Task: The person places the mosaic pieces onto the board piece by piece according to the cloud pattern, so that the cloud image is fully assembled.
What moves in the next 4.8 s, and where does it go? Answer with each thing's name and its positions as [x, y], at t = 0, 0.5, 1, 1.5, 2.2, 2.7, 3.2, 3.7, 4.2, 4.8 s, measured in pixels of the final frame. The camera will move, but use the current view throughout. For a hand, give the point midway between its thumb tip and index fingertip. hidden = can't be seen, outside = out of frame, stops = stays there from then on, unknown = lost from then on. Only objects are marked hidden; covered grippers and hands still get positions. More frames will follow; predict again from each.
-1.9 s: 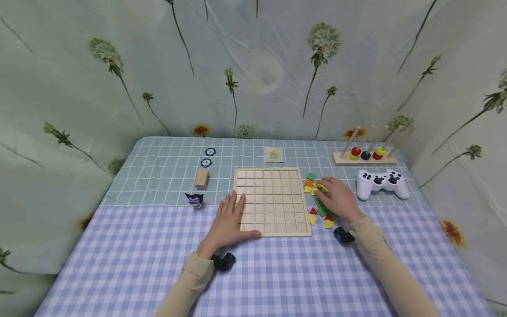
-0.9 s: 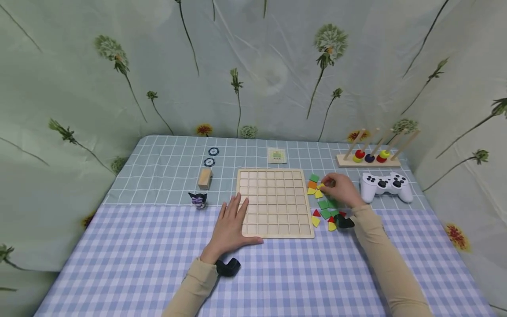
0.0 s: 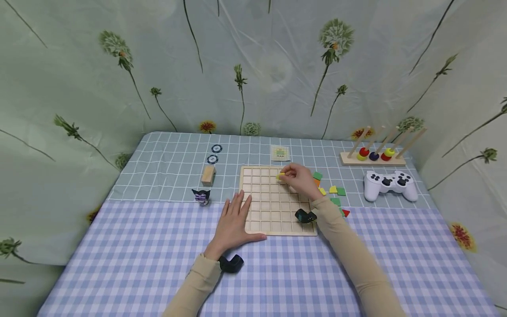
yellow quarter-circle tile: [280, 174] [266, 178] stops
orange square tile: [317, 182] [317, 182] [317, 182] [316, 182] [316, 183] [315, 182] [316, 182] [291, 179] [275, 179] [273, 180]
right hand: [279, 176] [264, 178] [263, 179] [283, 176] [313, 183] [314, 183] [314, 183] [288, 180] [274, 177] [274, 179]

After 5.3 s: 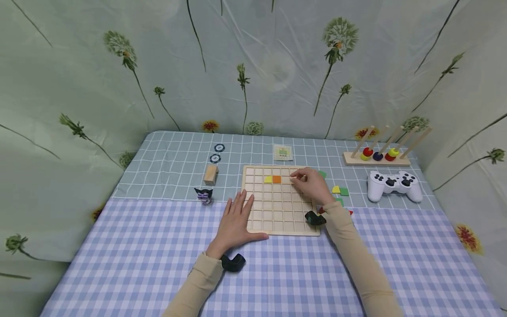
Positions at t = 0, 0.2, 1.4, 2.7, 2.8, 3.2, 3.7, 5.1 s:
yellow quarter-circle tile: [336, 189] [336, 189] [334, 187] [288, 177] stops
right hand: [289, 179] [307, 178] [334, 189] [285, 179] [284, 178] [285, 179] [289, 181] [327, 194]

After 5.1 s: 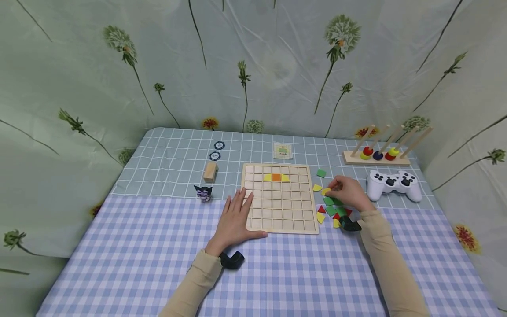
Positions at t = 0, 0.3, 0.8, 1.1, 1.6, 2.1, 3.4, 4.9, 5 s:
yellow quarter-circle tile: [326, 191] [326, 188] [293, 185] [274, 184] [259, 186] stops
green square tile: [321, 173] [321, 173] [321, 173] [321, 173] [321, 173] [321, 173] hidden [309, 176] [301, 177]
right hand: [327, 193] [326, 190] [293, 186] [273, 185] [258, 184] [256, 183] [305, 176] [307, 179] [300, 179]

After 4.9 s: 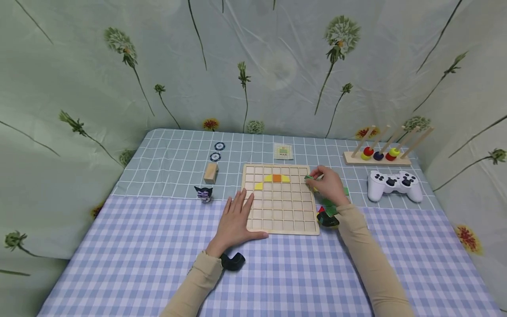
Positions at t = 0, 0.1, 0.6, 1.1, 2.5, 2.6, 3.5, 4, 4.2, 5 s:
green square tile: [309, 177] [301, 178] [273, 185] [267, 186] stops
green square tile: [346, 191] [346, 191] [346, 191] [346, 191] [346, 191] [348, 192] [345, 192] [330, 187] [314, 185] [276, 186]
right hand: [307, 180] [300, 180] [271, 183] [266, 184] [330, 188] [336, 190] [344, 195] [329, 190] [312, 188] [276, 184]

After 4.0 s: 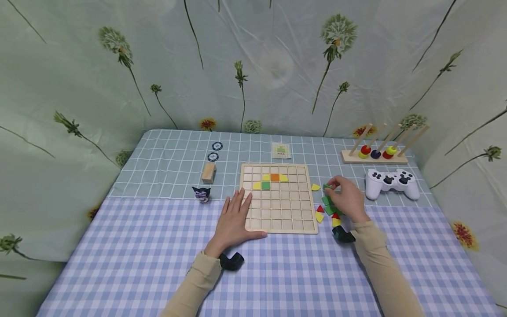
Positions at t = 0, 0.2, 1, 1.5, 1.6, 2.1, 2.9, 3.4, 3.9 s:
green square tile: [328, 186] [312, 184] [275, 185] stops
green square tile: [326, 200] [326, 200] [326, 200] [326, 200] [326, 200] [327, 200] [328, 200] [329, 200] [313, 192]
right hand: [326, 189] [310, 187] [274, 184] [274, 184] [274, 184] [297, 183] [327, 202] [328, 202] [313, 194]

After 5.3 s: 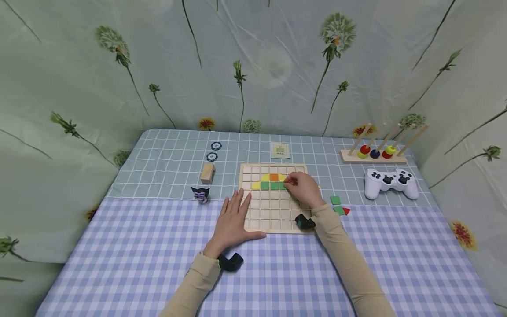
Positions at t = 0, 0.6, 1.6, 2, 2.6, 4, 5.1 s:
yellow quarter-circle tile: hidden hidden [316, 187] [319, 184] [315, 181] [292, 186] [293, 186]
right hand: [282, 185] [305, 181] [317, 185] [320, 185] [314, 183] [293, 187] [320, 216]

